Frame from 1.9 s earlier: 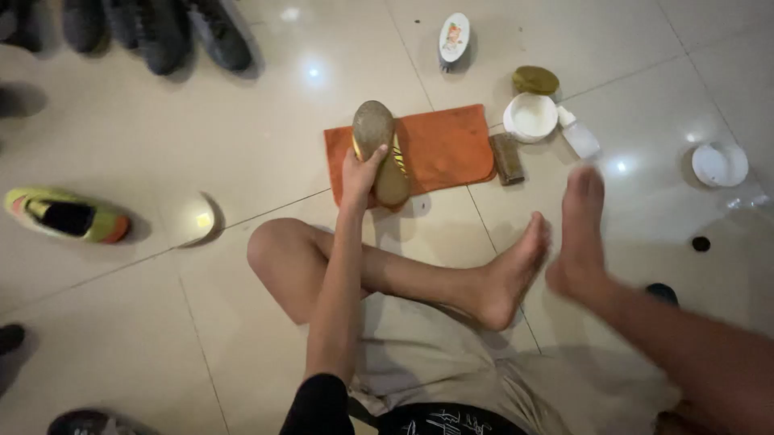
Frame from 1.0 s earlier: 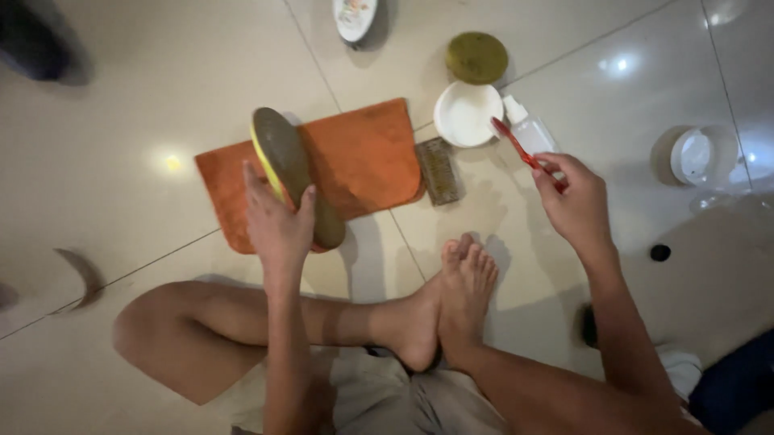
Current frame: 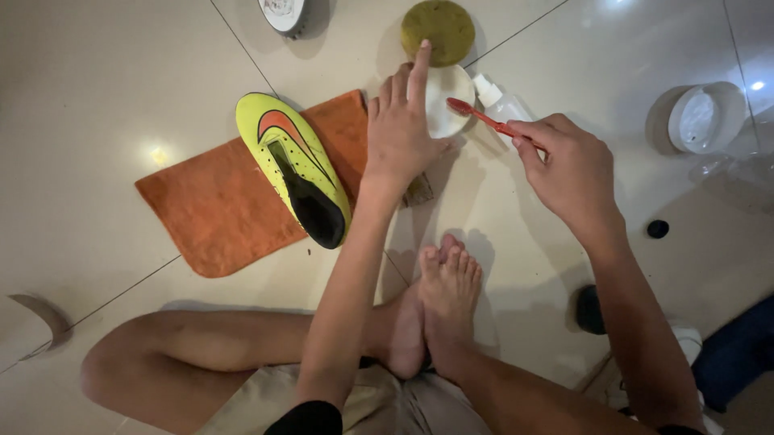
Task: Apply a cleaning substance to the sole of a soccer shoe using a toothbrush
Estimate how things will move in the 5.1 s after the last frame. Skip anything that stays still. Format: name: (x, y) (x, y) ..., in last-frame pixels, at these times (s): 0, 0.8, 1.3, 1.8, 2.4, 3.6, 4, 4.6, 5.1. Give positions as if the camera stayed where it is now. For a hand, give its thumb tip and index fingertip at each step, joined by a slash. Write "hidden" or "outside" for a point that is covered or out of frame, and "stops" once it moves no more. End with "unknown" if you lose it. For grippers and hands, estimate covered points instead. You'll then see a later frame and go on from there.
red toothbrush: (498, 127) (523, 227) (523, 305) (451, 395) (471, 336) (413, 343) (448, 285) (406, 321) (381, 326)
white tub of cleaning paste: (445, 101) (413, 208) outside outside outside (308, 326) (283, 357) (241, 376) (187, 417)
left hand: (457, 141)/(423, 47) (432, 224)/(376, 230) (406, 429)/outside (380, 427)/outside outside (379, 292)/(266, 432) (351, 334)/(258, 421) (325, 356)/(223, 430) (304, 386)/outside
right hand: (522, 137)/(509, 125) (578, 241)/(558, 241) (599, 299)/(569, 329) (511, 394)/(482, 416) (532, 354)/(509, 376) (440, 370)/(432, 357) (485, 304)/(469, 301) (436, 344)/(417, 328) (415, 347)/(399, 338)

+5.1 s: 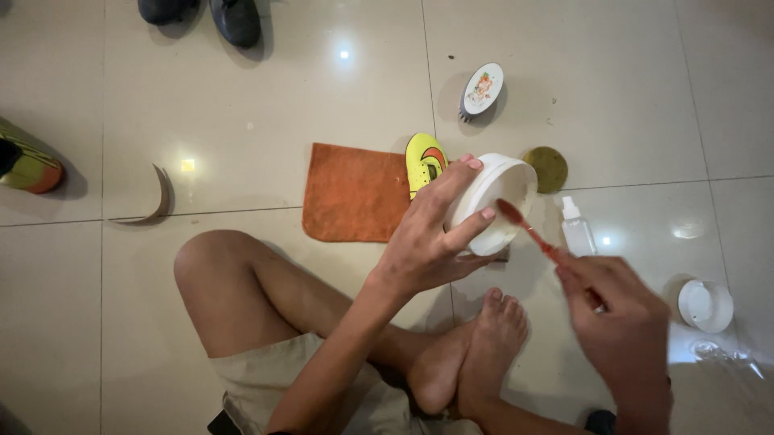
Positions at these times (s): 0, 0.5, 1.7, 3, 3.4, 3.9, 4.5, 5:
red toothbrush: (547, 248) (534, 254) (527, 270) (535, 277) (549, 264) (525, 282) (539, 273) (577, 267)
white tub of cleaning paste: (493, 203) (494, 199) (504, 198) (516, 203) (517, 213) (516, 210) (515, 212) (520, 199)
left hand: (508, 248)/(490, 215) (506, 235)/(491, 217) (511, 233)/(496, 219) (501, 230)/(511, 229) (503, 237)/(512, 231) (516, 238)/(521, 244) (520, 233)/(524, 246) (533, 245)/(518, 187)
right hand: (564, 269)/(561, 255) (547, 277)/(543, 258) (533, 288)/(535, 278) (554, 304)/(550, 297) (558, 288)/(558, 276) (531, 303)/(531, 295) (541, 297)/(543, 291) (580, 297)/(589, 283)

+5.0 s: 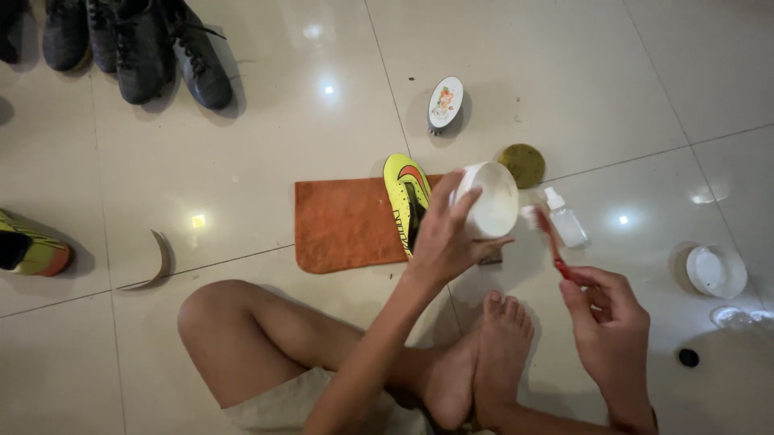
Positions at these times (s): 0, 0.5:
red toothbrush: (558, 256) (597, 260)
white tub of cleaning paste: (486, 201) (536, 212)
left hand: (511, 242)/(479, 191) (549, 245)/(539, 186)
right hand: (566, 286)/(573, 270) (597, 287)/(601, 274)

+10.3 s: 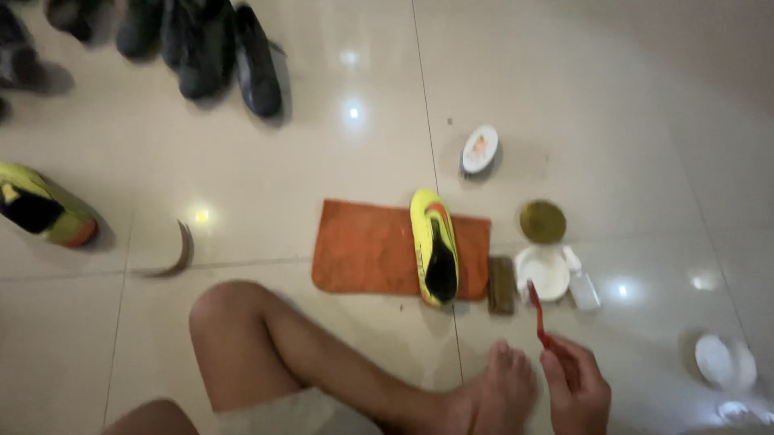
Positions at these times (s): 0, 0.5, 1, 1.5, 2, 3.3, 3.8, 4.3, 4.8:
yellow soccer shoe: (434, 247) (434, 247) (434, 247) (435, 240) (428, 241) (435, 257) (454, 267) (456, 272) (431, 268)
red toothbrush: (541, 329) (544, 321) (545, 323) (531, 317) (522, 310) (505, 227) (496, 257) (498, 262) (473, 268)
right hand: (549, 350)/(554, 334) (547, 346)/(554, 331) (551, 350)/(557, 334) (538, 344)/(541, 328) (530, 338)/(534, 321) (506, 255)/(504, 247) (490, 274)/(481, 269) (493, 281)/(485, 277) (473, 277)/(469, 276)

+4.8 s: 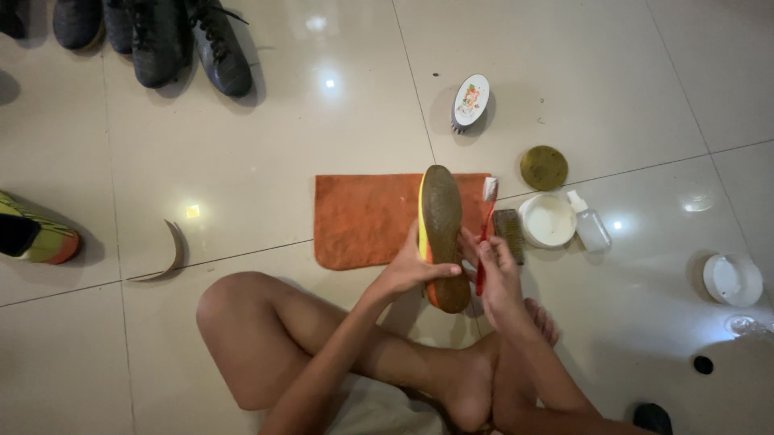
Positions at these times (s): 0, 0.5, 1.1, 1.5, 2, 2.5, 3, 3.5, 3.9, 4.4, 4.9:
yellow soccer shoe: (443, 238) (429, 236) (434, 241) (432, 242) (428, 241) (429, 236) (431, 245) (434, 249) (429, 253) stops
red toothbrush: (485, 232) (466, 238) (467, 229) (473, 225) (466, 226) (464, 229) (466, 238) (479, 226) (485, 219) (480, 244) (476, 248)
left hand: (466, 275)/(432, 213) (454, 261)/(446, 218) (450, 265)/(447, 218) (448, 265)/(444, 226) (441, 261)/(437, 230) (441, 255)/(441, 233) (440, 260)/(441, 244) (440, 262)/(441, 246) (435, 268)/(436, 255) stops
right hand: (486, 241)/(481, 241) (466, 245)/(461, 243) (473, 240)/(474, 225) (485, 243)/(484, 229) (478, 240)/(474, 227) (469, 239)/(470, 228) (480, 248)/(480, 239) (489, 239)/(487, 229) (490, 232)/(490, 221) (487, 253)/(488, 244) (483, 260)/(484, 250)

